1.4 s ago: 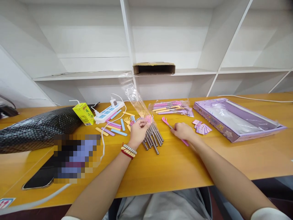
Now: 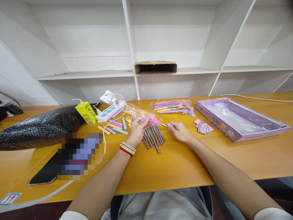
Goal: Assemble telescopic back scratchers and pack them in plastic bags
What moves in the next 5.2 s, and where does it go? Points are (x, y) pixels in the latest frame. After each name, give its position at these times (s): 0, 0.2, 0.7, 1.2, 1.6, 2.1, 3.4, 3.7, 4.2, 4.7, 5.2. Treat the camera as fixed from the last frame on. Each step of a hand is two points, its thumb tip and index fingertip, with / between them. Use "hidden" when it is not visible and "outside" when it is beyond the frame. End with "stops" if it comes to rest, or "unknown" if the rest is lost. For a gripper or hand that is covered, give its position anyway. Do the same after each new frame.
pink back scratcher with pink handle: (164, 125) (163, 125) (151, 123) (149, 121) (147, 123) (147, 123) (148, 119) (150, 118) (150, 118) (150, 119) (145, 117)
clear plastic bag: (126, 107) (128, 106) (136, 114) (140, 119) (138, 117) (141, 120) (146, 116) (148, 115) (149, 116) (149, 116) (144, 117)
left hand: (149, 120)/(146, 119) (152, 122)/(150, 119) (156, 124)/(158, 124) (141, 115)/(143, 117) (155, 123)/(155, 124) (149, 120)/(151, 122) (160, 127)/(159, 127) (160, 126)/(158, 127) (162, 128)/(159, 128) (160, 127)/(157, 124) (154, 123)/(152, 121)
right hand: (168, 125)/(171, 131) (168, 125)/(170, 131) (166, 128)/(165, 125) (167, 128)/(167, 126) (163, 131)/(164, 129) (164, 133)/(164, 131) (162, 138)/(162, 136) (162, 137)/(162, 135) (161, 140)/(160, 127) (163, 135)/(160, 127) (162, 144)/(159, 127)

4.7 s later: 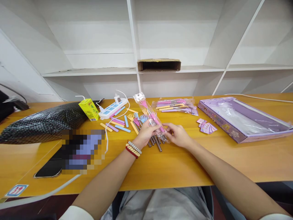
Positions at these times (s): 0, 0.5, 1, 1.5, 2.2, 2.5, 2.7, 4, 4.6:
pink back scratcher with pink handle: (152, 117) (147, 115) (152, 116) (156, 115) (155, 112) (154, 112) (153, 112) (158, 112) (164, 116)
clear plastic bag: (151, 114) (146, 114) (151, 114) (154, 111) (153, 107) (152, 107) (151, 107) (156, 105) (165, 110)
left hand: (162, 125)/(159, 122) (156, 121)/(154, 119) (159, 125)/(157, 120) (162, 126)/(160, 123) (164, 133)/(163, 129) (164, 132)/(162, 131) (164, 130)/(159, 131) (166, 130)/(164, 122) (165, 135)/(167, 131)
right hand: (165, 133)/(162, 125) (164, 142)/(161, 125) (163, 137)/(164, 135) (162, 135)/(164, 136) (167, 130)/(169, 133) (167, 130)/(169, 133) (167, 131)/(168, 133) (165, 129)/(164, 127) (164, 134)/(165, 137)

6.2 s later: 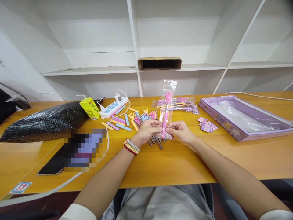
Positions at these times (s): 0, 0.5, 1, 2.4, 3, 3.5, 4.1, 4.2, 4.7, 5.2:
pink back scratcher with pink handle: (166, 115) (167, 115) (166, 115) (166, 115) (164, 115) (168, 115) (169, 117) (169, 118) (171, 120) (171, 119)
clear plastic bag: (167, 110) (168, 111) (168, 110) (167, 112) (166, 113) (171, 113) (172, 116) (172, 116) (174, 118) (174, 118)
small pink label card: hidden hidden hidden hidden hidden (199, 111) (191, 109) (190, 108) (190, 108) (194, 107)
left hand: (164, 130)/(163, 125) (165, 131)/(164, 127) (165, 130)/(164, 126) (167, 128)/(163, 125) (161, 126)/(158, 121) (161, 126)/(159, 123) (161, 129)/(160, 124) (161, 129)/(160, 124) stops
right hand: (166, 130)/(165, 133) (167, 131)/(166, 134) (167, 131)/(167, 134) (165, 129)/(165, 131) (197, 118)/(201, 117) (198, 115)/(198, 114) (189, 108)/(192, 110) (188, 109)/(190, 110) (188, 110)/(190, 112) (192, 107)/(196, 110)

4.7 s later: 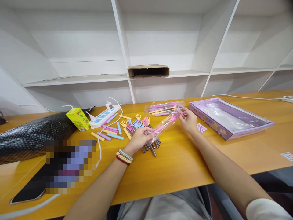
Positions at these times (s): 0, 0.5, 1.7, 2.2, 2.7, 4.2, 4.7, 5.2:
pink back scratcher with pink handle: (163, 125) (164, 125) (161, 124) (162, 124) (162, 124) (163, 130) (156, 120) (162, 120)
clear plastic bag: (166, 123) (166, 123) (164, 122) (165, 122) (165, 122) (164, 128) (156, 117) (165, 117)
small pink label card: (180, 112) (184, 111) (182, 112) (181, 113) (180, 113) (178, 115) (157, 96) (177, 99)
left hand: (156, 137)/(155, 133) (156, 136)/(154, 132) (152, 133)/(151, 129) (152, 133)/(151, 129) (152, 133)/(151, 129) (157, 143)/(156, 137) (157, 134)/(151, 130) (157, 134)/(154, 130)
right hand: (179, 114)/(181, 116) (183, 112)/(186, 114) (183, 112)/(182, 111) (183, 114)/(185, 112) (181, 114)/(184, 112) (175, 116)/(177, 113) (161, 130)/(162, 131) (172, 119)/(169, 118)

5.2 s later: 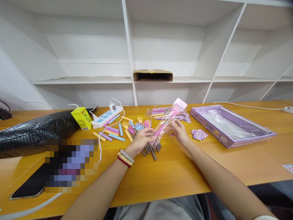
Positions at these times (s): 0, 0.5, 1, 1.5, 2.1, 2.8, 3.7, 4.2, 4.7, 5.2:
pink back scratcher with pink handle: (164, 124) (166, 126) (164, 108) (165, 108) (167, 109) hidden hidden hidden hidden hidden
clear plastic bag: (167, 121) (169, 125) (167, 108) (167, 108) (170, 108) hidden hidden hidden hidden hidden
small pink label card: (180, 105) (187, 123) (179, 108) hidden hidden hidden hidden hidden hidden hidden
left hand: (158, 138)/(155, 133) (151, 129)/(149, 126) (155, 106)/(151, 105) (157, 109)/(156, 110) (160, 110)/(159, 110) (143, 133)/(144, 129) (148, 137)/(147, 132) (148, 137)/(147, 132) (151, 132)/(151, 133) (152, 134)/(153, 137)
right hand: (174, 123)/(171, 122) (183, 117)/(183, 114) (180, 105)/(181, 103) (176, 106)/(177, 108) (175, 106)/(177, 109) (157, 136)/(158, 137) (156, 144)/(159, 141) (157, 143)/(159, 140) (158, 142)/(160, 146) (156, 139)/(158, 140)

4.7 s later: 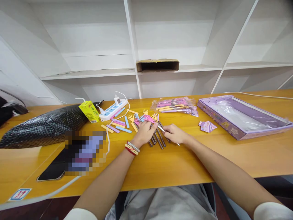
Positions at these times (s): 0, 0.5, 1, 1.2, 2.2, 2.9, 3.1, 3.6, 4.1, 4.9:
pink back scratcher with bare metal shaft: (162, 130) (164, 129) (165, 129) (165, 129) (172, 126) (173, 132) (173, 133) (169, 131) (178, 125) (174, 123)
left hand: (157, 124)/(157, 125) (158, 126)/(159, 128) (152, 122)/(151, 122) (150, 122)/(150, 126) (152, 123)/(152, 119) (156, 125)/(155, 116) (156, 127)/(158, 116) (150, 124)/(150, 113) (144, 119)/(143, 124) (125, 123)/(121, 124)
right hand: (164, 133)/(166, 137) (162, 131)/(164, 132) (163, 130)/(170, 135) (163, 129)/(171, 138) (165, 126)/(172, 125) (165, 124)/(165, 132) (163, 128)/(165, 135) (163, 129)/(166, 133) (173, 114)/(174, 121) (174, 113)/(173, 118)

